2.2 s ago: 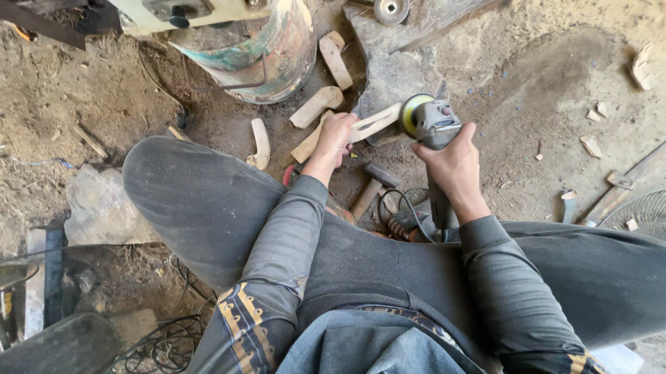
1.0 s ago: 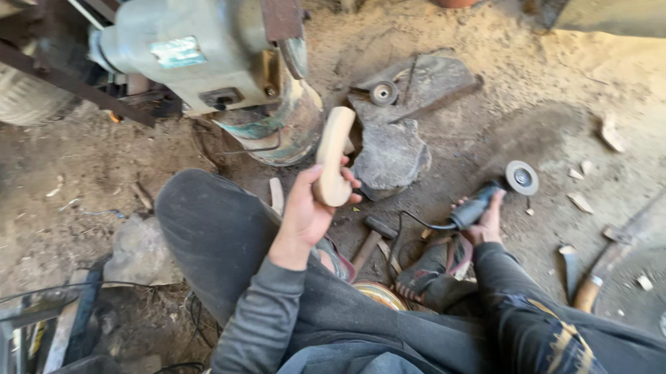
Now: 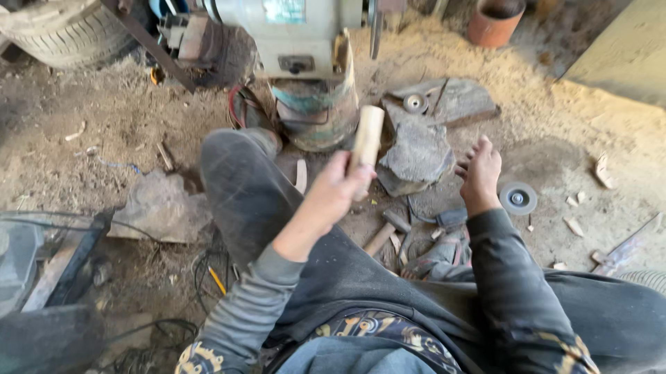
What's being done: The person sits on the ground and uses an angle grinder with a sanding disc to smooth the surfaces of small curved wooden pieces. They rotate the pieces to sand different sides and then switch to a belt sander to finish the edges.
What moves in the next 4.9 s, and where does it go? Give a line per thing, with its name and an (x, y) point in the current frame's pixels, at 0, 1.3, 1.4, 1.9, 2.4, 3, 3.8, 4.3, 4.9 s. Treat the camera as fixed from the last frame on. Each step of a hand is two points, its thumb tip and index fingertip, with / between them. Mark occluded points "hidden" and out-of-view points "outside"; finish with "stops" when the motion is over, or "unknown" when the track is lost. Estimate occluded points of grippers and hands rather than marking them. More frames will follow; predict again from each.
curved wooden handle: (365, 149) outside outside (545, 70) (476, 77) (453, 64) (411, 66) (413, 71) (410, 74)
orange and yellow can used as a stool: hidden (382, 194) (385, 192) (399, 202) stops
left hand: (368, 168)/(369, 162) (383, 173)/(376, 172) (381, 174)/(373, 172) (359, 99)/(343, 109) (298, 90)/(296, 104) (340, 106)/(325, 122) (414, 91)/(421, 95) (422, 93)/(426, 100) (425, 87)/(431, 98)
right hand: (488, 135)/(475, 143) outside outside (583, 10)/(543, 11) (491, 23)/(471, 20) (479, 22)/(457, 17) (417, 39)/(415, 23) (413, 43)/(410, 32) (407, 48)/(403, 40)

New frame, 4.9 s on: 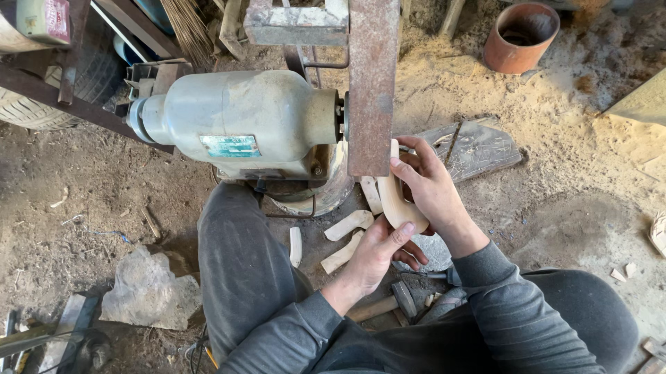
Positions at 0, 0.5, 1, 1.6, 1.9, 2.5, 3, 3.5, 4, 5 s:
curved wooden handle: (395, 192) (391, 197) (387, 198) (386, 190) (389, 189) (398, 167) (388, 192) (384, 199) (385, 196) (401, 138)
left hand: (408, 224)/(420, 220) (410, 224)/(422, 219) (399, 223)/(413, 220) (392, 205)/(399, 206) (388, 194)/(401, 209) (384, 183)/(394, 202) (398, 204)/(411, 226) (412, 228)/(422, 248) (403, 219)/(415, 239) (382, 188)/(393, 207)
right hand: (393, 161)/(393, 142) (387, 166)/(382, 148) (384, 156)/(381, 143) (386, 134)/(386, 121) (390, 126)/(389, 111) (401, 120)/(406, 107) (387, 138)/(387, 124) (379, 160)/(376, 143) (385, 148)/(386, 133) (404, 116)/(411, 107)

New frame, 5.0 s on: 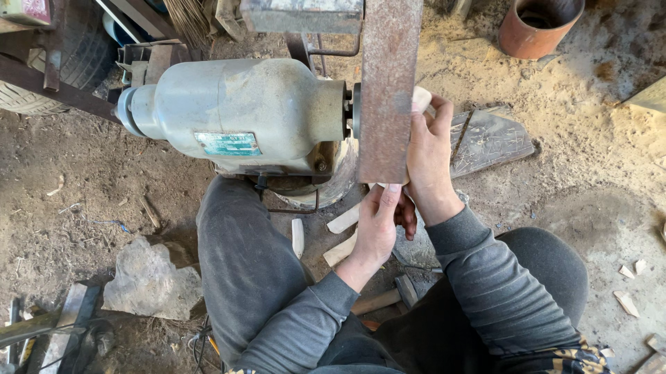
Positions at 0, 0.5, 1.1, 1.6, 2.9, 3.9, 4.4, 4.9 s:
curved wooden handle: (412, 130) (420, 110) (392, 193) (403, 211) (400, 195) (407, 189) (400, 194) (396, 189)
left hand: (391, 183)/(401, 203) (393, 179)/(400, 196) (405, 209)/(417, 236) (440, 246)/(448, 255) (406, 214)/(428, 219) (406, 190)/(420, 198) (422, 214)/(436, 223) (412, 205)/(424, 217)
right hand: (416, 105)/(423, 96) (425, 106)/(435, 100) (393, 137)/(395, 121) (404, 171)/(401, 149) (394, 153)/(398, 114) (394, 119)/(397, 103) (395, 144)/(402, 111) (391, 133)/(395, 100)

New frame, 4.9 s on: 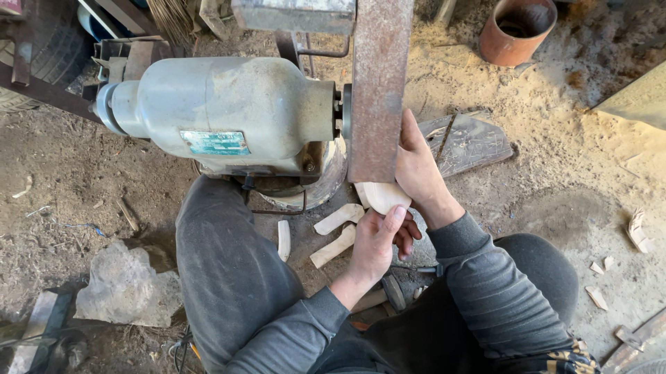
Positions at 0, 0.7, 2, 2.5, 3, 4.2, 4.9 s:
curved wooden handle: (381, 192) (385, 194) (382, 195) (389, 194) (406, 109) (413, 158) (413, 150)
left hand: (397, 209)/(408, 220) (393, 198)/(404, 213) (394, 206)/(402, 223) (385, 195)/(392, 214) (384, 188)/(394, 201) (394, 183)/(399, 208) (396, 185)/(394, 209)
right hand: (376, 137)/(380, 104) (377, 130)/(381, 104) (375, 137)/(379, 107) (384, 125)/(391, 114) (395, 114)/(395, 110) (445, 127)/(436, 147) (439, 113)/(459, 87)

